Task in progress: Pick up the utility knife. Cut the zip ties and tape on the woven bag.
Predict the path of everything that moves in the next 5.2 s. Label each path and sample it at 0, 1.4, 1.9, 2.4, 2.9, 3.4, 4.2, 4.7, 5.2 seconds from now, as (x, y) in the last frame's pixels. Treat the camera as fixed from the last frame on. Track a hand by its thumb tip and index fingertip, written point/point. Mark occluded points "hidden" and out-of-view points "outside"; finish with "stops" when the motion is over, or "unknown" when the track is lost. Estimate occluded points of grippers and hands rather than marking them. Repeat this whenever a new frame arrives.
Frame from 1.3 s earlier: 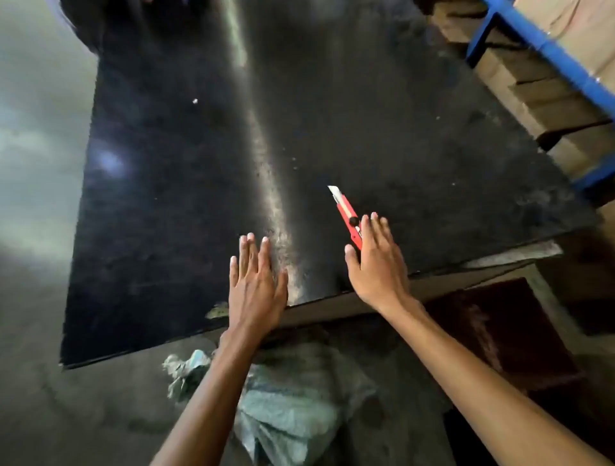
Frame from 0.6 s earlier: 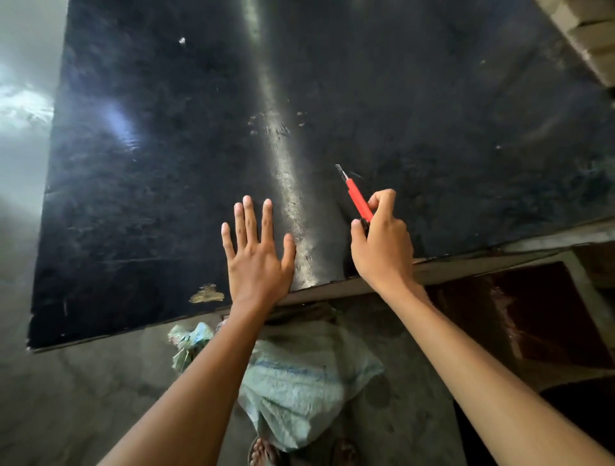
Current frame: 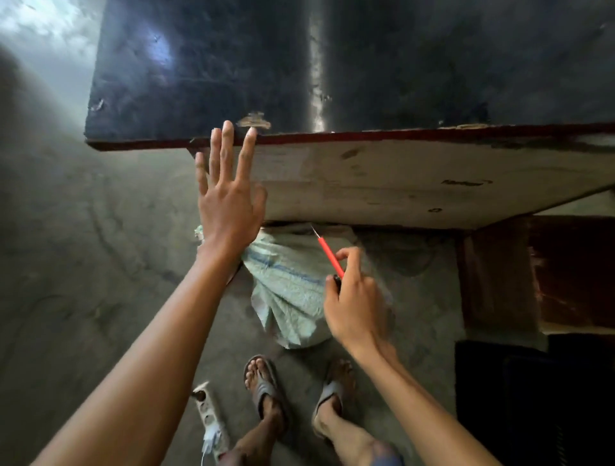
red utility knife: (332, 258) (307, 266) (373, 266) (358, 285) (354, 263) (353, 258) (323, 275) (315, 298) (306, 307)
pale green woven bag: (293, 283) (290, 283) (307, 284) (323, 285) (312, 292) (309, 292) (306, 291) (299, 296) (295, 295)
thin red plastic tie: hidden hidden hidden hidden (293, 317) (293, 317) (293, 317) (281, 304) (278, 309)
left hand: (256, 188)/(248, 134) (257, 254)/(259, 265) unknown
right hand: (333, 272)/(339, 257) (302, 272)/(302, 273) (364, 270)/(358, 276) (348, 290)/(344, 292) (331, 269)/(339, 255) (337, 262)/(339, 252) (319, 282)/(317, 271) (309, 305)/(310, 291) (299, 313)/(298, 294)

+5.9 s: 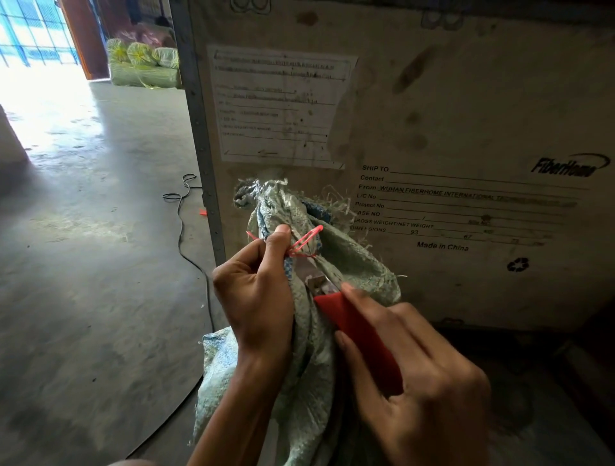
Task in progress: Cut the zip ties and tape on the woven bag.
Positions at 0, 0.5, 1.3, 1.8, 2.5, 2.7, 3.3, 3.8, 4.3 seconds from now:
red utility knife: (356, 331) (359, 330) (371, 324) (376, 327) (459, 254) (451, 255) (415, 266) (454, 236) (382, 266)
pale green woven bag: (312, 375) (319, 377) (327, 374) (330, 376) (398, 374) (392, 364) (340, 333) (331, 331) (317, 342)
thin red plastic tie: (302, 244) (308, 243) (308, 245) (320, 248) (400, 291) (373, 309) (263, 387) stops
left hand: (281, 221)/(282, 267) (284, 228)/(292, 264) (286, 238)/(309, 273) (295, 232)/(318, 267) (366, 260)/(364, 308) (371, 274)/(371, 289) (323, 213)/(337, 249) (287, 220)/(319, 251) (310, 228)/(316, 242)
right hand: (338, 329)/(345, 277) (344, 329)/(355, 278) (348, 326)/(356, 272) (354, 332)/(358, 274) (439, 245)/(460, 208) (441, 254)/(438, 230) (389, 274)/(364, 272) (447, 230)/(398, 238) (356, 258)/(353, 267)

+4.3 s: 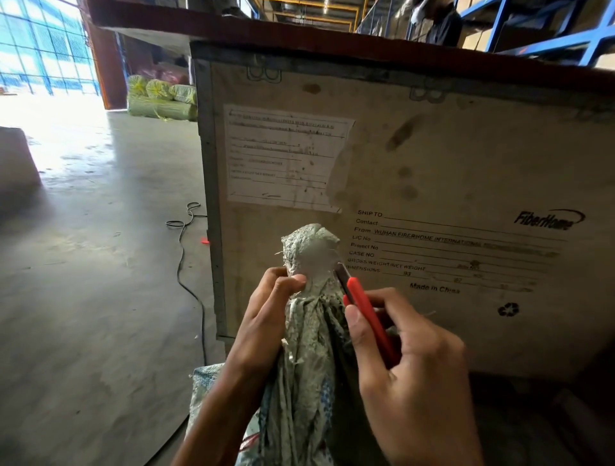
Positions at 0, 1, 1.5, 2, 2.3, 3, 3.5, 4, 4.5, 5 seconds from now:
red utility knife: (368, 315) (364, 316) (336, 332) (333, 355) (404, 310) (439, 312) (418, 314) (365, 324) (366, 329) (360, 343)
pale green woven bag: (307, 384) (319, 380) (297, 385) (284, 393) (327, 402) (355, 429) (348, 433) (301, 406) (303, 396) (297, 400)
left hand: (305, 273)/(311, 285) (295, 275)/(316, 270) (276, 277)/(286, 274) (259, 265)/(277, 276) (325, 278)/(325, 285) (319, 288)/(343, 302) (348, 350)/(335, 311) (300, 267)/(311, 290) (282, 278)/(321, 305) (286, 263)/(310, 279)
right hand: (345, 307)/(343, 314) (342, 311)/(343, 312) (310, 335)/(313, 324) (308, 346)/(313, 335) (357, 307)/(362, 309) (399, 308)/(391, 301) (380, 317)/(383, 301) (352, 320)/(339, 303) (349, 327)/(344, 289) (341, 335)/(341, 293)

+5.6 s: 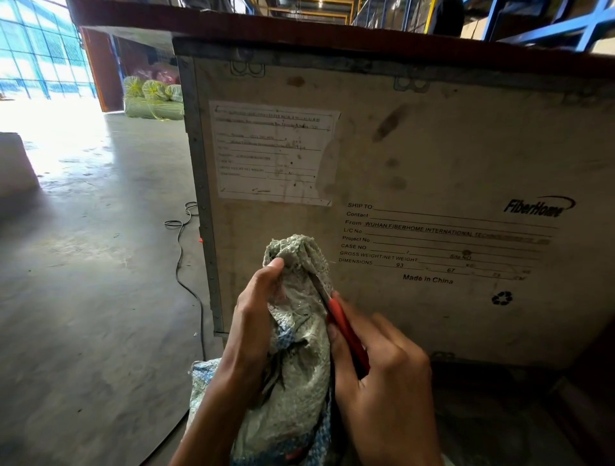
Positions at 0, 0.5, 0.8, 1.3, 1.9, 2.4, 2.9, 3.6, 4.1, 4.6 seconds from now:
red utility knife: (346, 327) (329, 349) (354, 349) (414, 318) (409, 311) (398, 320) (391, 327) (369, 331) (386, 330) (444, 319)
pale green woven bag: (288, 384) (278, 395) (292, 404) (342, 415) (347, 426) (335, 427) (327, 417) (303, 381) (304, 388) (322, 406)
left hand: (274, 251)/(304, 267) (271, 259)/(274, 276) (261, 259)/(284, 293) (342, 290)/(338, 290) (330, 310)/(338, 315) (341, 337)/(335, 324) (289, 343)/(309, 325) (249, 266)/(292, 271) (290, 324)/(289, 278) (275, 305)/(269, 282)
right hand: (324, 321)/(329, 284) (311, 342)/(312, 300) (335, 339)/(330, 347) (373, 308)/(367, 313) (376, 318)/(361, 315) (357, 318)/(368, 291) (370, 336)/(354, 311) (331, 343)/(346, 299) (363, 322)/(355, 302) (408, 319)/(413, 300)

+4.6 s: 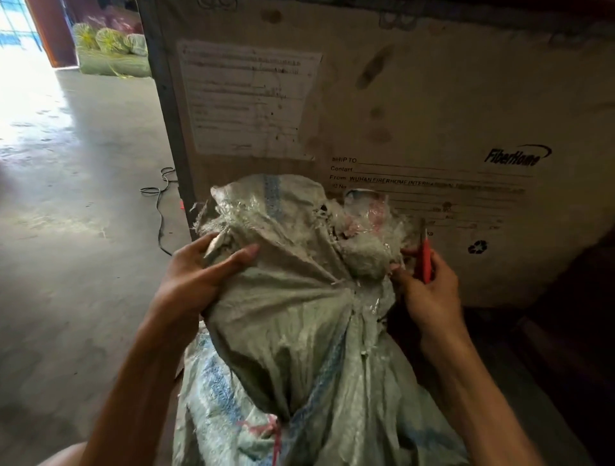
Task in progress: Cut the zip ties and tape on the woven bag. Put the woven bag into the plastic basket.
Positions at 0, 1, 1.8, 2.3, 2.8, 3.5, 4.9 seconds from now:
red utility knife: (425, 261) (394, 270) (406, 289) (365, 275) (481, 434) outside outside
pale green woven bag: (312, 346) (306, 365) (311, 367) (311, 382) (328, 432) (335, 439) (322, 386)
left hand: (263, 256)/(255, 236) (244, 237)/(258, 251) (240, 282)/(237, 275) (319, 332)/(265, 272) (347, 341)/(309, 286) (359, 337)/(321, 278) (334, 310)/(303, 297)
right hand: (391, 265)/(396, 248) (368, 265)/(365, 264) (368, 279)/(372, 271) (362, 285)/(348, 277) (470, 437)/(481, 447) (461, 432)/(468, 433) (363, 318)/(362, 315)

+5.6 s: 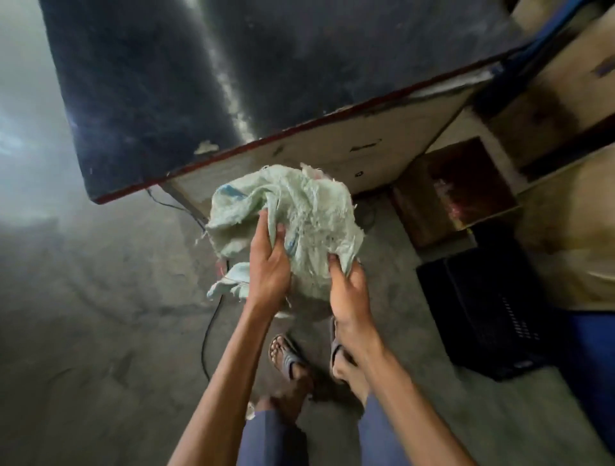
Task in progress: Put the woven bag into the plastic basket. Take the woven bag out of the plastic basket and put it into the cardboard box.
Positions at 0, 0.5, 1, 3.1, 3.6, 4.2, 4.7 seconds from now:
pale green woven bag: (298, 231) (537, 372) (562, 427) (429, 335) (444, 336) (467, 337) (544, 311)
right hand: (326, 256)/(324, 245) outside/(609, 429) outside (405, 391)/(405, 397) unknown

